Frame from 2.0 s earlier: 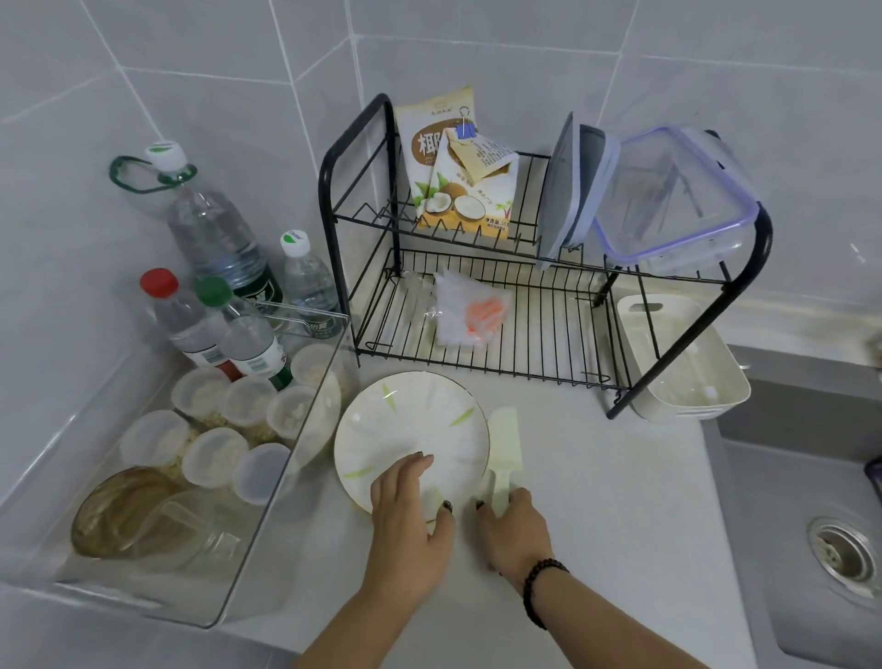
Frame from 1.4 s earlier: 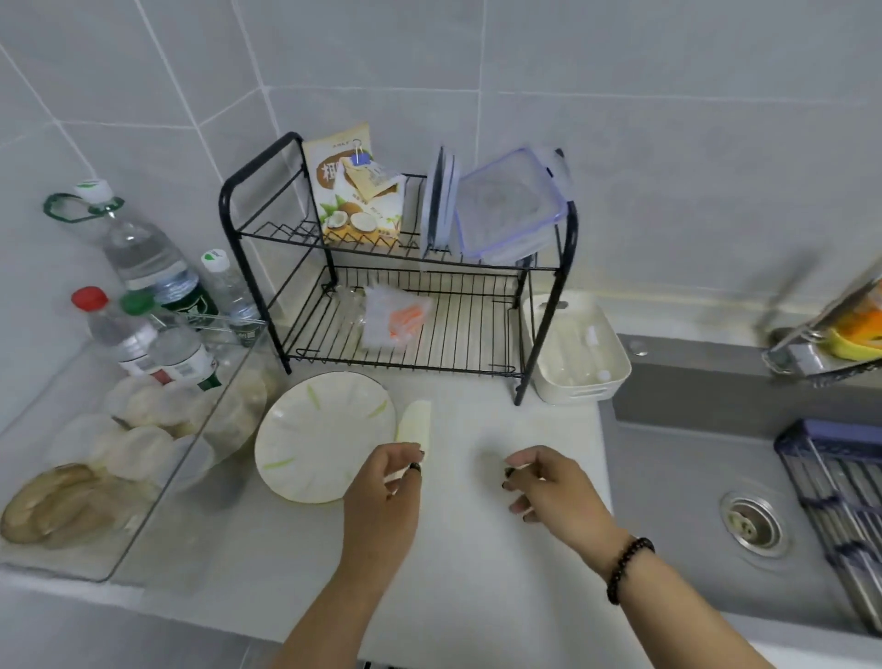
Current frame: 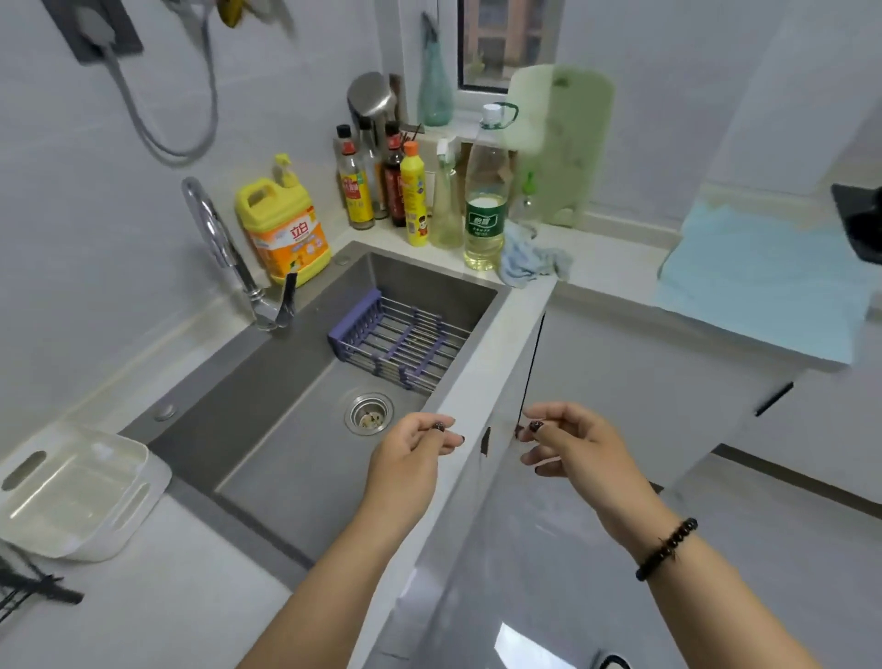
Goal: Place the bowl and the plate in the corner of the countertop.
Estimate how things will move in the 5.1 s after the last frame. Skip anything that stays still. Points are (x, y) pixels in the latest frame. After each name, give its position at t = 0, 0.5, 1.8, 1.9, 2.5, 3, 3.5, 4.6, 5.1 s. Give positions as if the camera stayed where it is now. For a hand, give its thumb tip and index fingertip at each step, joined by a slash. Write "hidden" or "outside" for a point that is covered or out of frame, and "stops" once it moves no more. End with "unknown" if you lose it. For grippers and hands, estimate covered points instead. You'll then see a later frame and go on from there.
left hand: (436, 430)/(455, 423) (795, 370)/(793, 357) outside outside outside outside outside outside outside
right hand: (541, 429)/(523, 416) outside/(869, 375) outside outside outside outside outside outside outside

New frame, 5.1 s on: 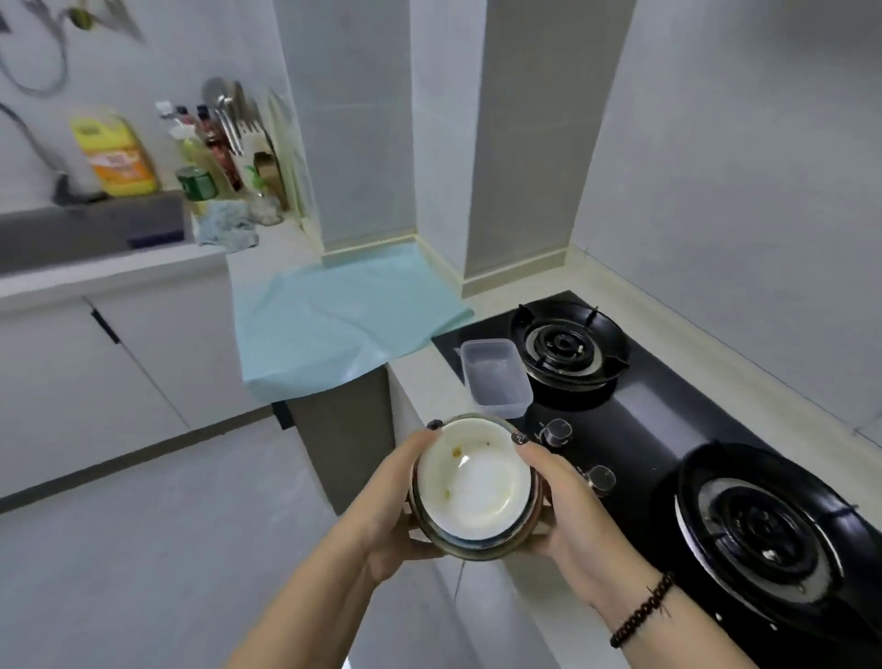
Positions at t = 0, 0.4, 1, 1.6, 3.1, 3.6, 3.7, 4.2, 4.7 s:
stack of ceramic bowls: (475, 486) (249, 446) outside outside outside outside outside outside outside
left hand: (444, 438)/(457, 458) (187, 401)/(218, 424) outside outside outside outside outside outside outside
right hand: (513, 442)/(503, 450) (256, 393)/(255, 409) outside outside outside outside outside outside outside

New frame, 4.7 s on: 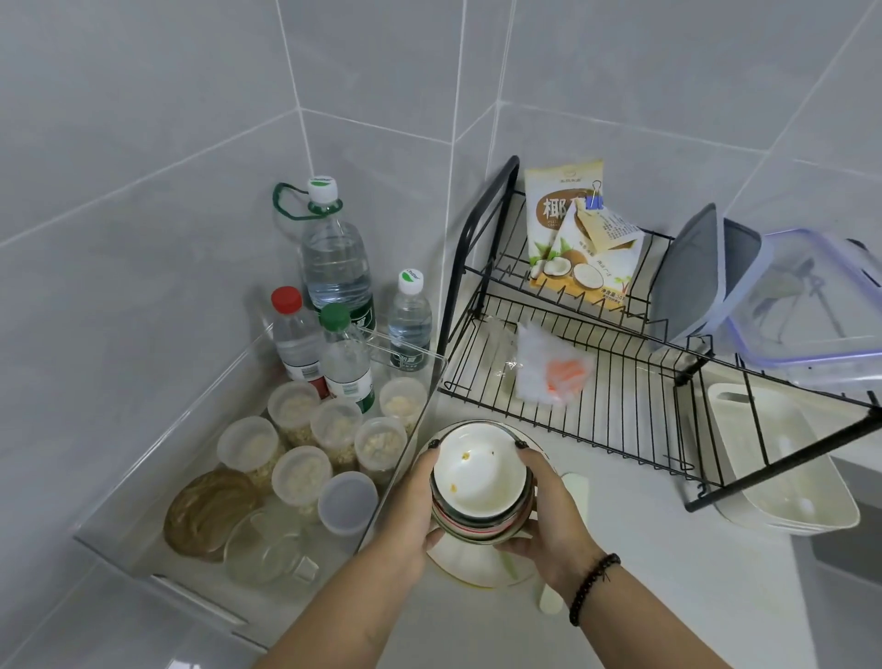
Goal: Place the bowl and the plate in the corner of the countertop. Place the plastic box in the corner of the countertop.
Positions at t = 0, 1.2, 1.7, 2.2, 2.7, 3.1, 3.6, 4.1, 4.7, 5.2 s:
pale green knife: (573, 508) (573, 542) (588, 510) (530, 524) (552, 550) (552, 550) (552, 550) (552, 550) hidden hidden
left hand: (443, 448)/(453, 463) (448, 467)/(445, 456) (439, 474)/(444, 466) (436, 490)/(453, 481) (466, 528)/(489, 539) (531, 570)/(540, 558) (641, 634)/(655, 625) outside unknown
right hand: (513, 452)/(500, 463) (554, 556)/(572, 574) (567, 530)/(580, 551) (523, 548)/(525, 554) (576, 558)/(564, 557) (658, 594)/(640, 581) outside outside unknown

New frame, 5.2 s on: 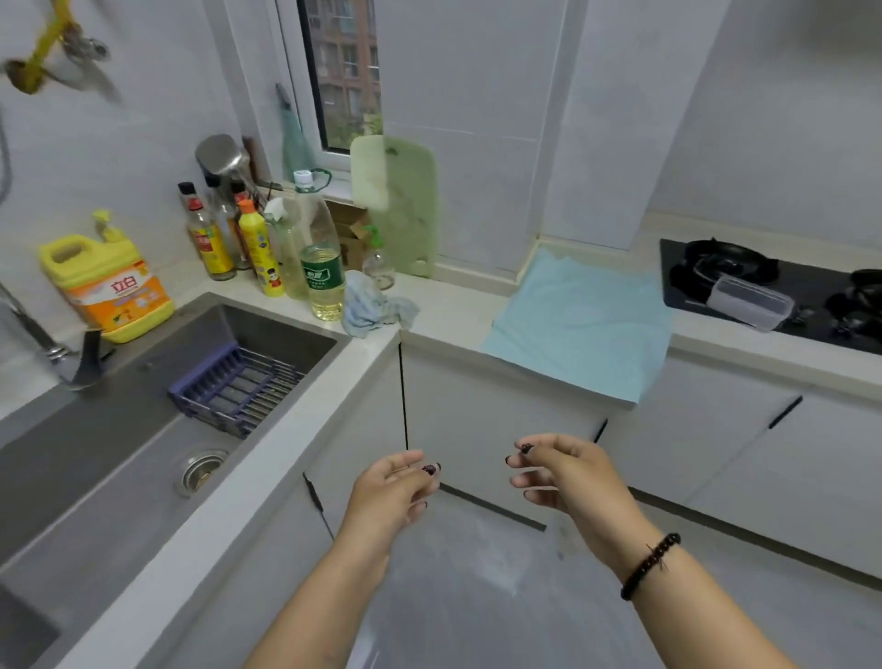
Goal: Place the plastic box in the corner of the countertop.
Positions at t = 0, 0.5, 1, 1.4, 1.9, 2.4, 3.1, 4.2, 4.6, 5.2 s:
translucent plastic box: (750, 302) (750, 302) (750, 302) (750, 302) (750, 302) (750, 302) (748, 296) outside outside outside
left hand: (430, 471)/(427, 455) (547, 371)/(550, 364) (622, 307)/(631, 304) (718, 317)/(728, 315) outside outside (786, 314)/(781, 318) outside outside outside
right hand: (529, 453)/(515, 449) (644, 389)/(633, 383) (692, 329)/(684, 324) (786, 336)/(775, 331) outside outside outside outside outside outside

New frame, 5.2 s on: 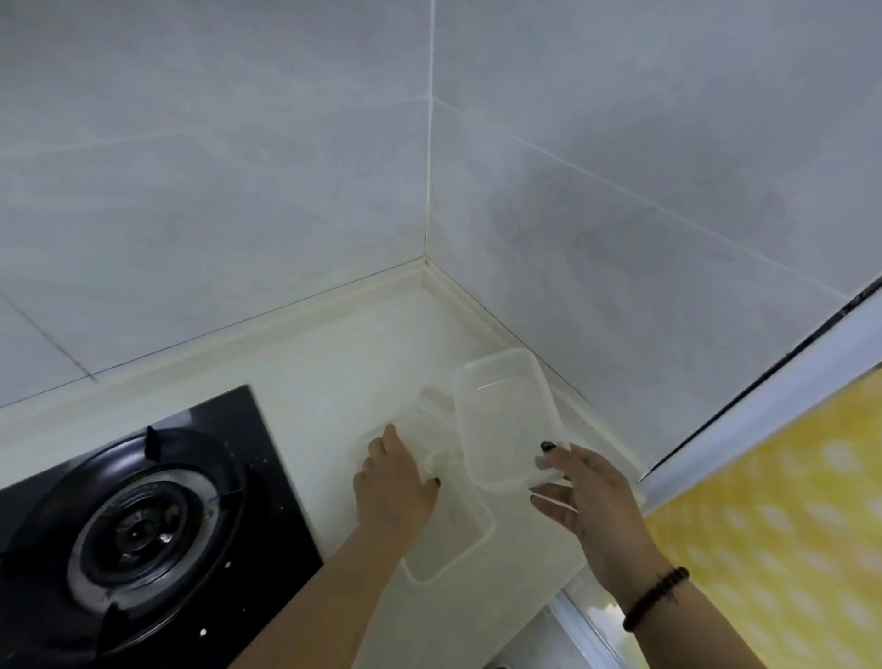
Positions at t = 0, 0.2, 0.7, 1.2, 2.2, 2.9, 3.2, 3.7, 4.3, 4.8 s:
translucent plastic box: (507, 419) (506, 409) (429, 478) (420, 483) (426, 476) (418, 484) (417, 484) (417, 498) outside hidden
clear plastic box: (440, 520) (440, 520) (440, 520) (440, 520) (440, 520) (454, 547) (453, 544) (467, 542) outside hidden
clear plastic bag with food: (425, 444) (415, 433) (306, 432) (314, 473) (421, 461) (415, 474) (416, 477) (400, 480) outside hidden
left hand: (441, 469)/(386, 420) (412, 449)/(377, 421) (332, 444)/(270, 449) (338, 481)/(282, 485) (442, 472)/(400, 430) (388, 506)/(377, 505) (385, 502)/(381, 517) (376, 528)/(384, 551) outside unknown
right hand: (542, 448)/(542, 449) (539, 434)/(540, 435) (464, 494)/(469, 494) (445, 520)/(481, 502) (420, 415)/(425, 399) (436, 473)/(457, 453) (440, 482)/(452, 470) (436, 476)/(439, 465) outside unknown

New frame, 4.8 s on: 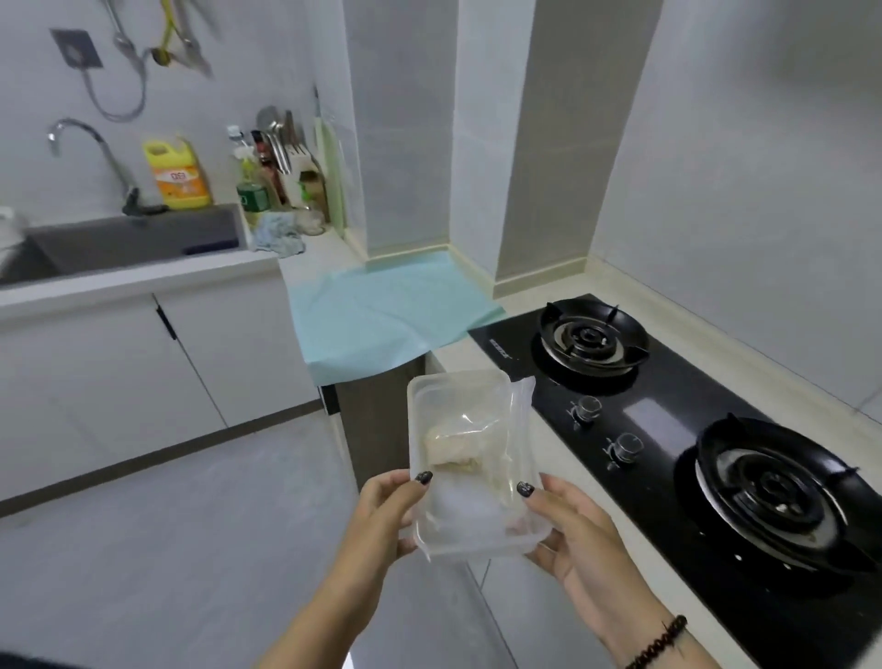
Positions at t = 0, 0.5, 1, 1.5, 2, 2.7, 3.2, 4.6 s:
translucent plastic box: (473, 462) (231, 390) (113, 332) (28, 291) outside outside outside outside
clear plastic box: (477, 531) (234, 440) (136, 373) (64, 326) outside outside outside outside
clear plastic bag with food: (477, 444) (232, 377) (112, 321) (24, 281) outside outside outside outside
left hand: (433, 483)/(424, 481) (174, 439)/(187, 441) (75, 366)/(76, 375) outside/(3, 331) outside outside outside outside
right hand: (520, 496)/(516, 475) (271, 404)/(280, 396) (156, 331)/(162, 332) (75, 289)/(79, 289) outside outside outside outside

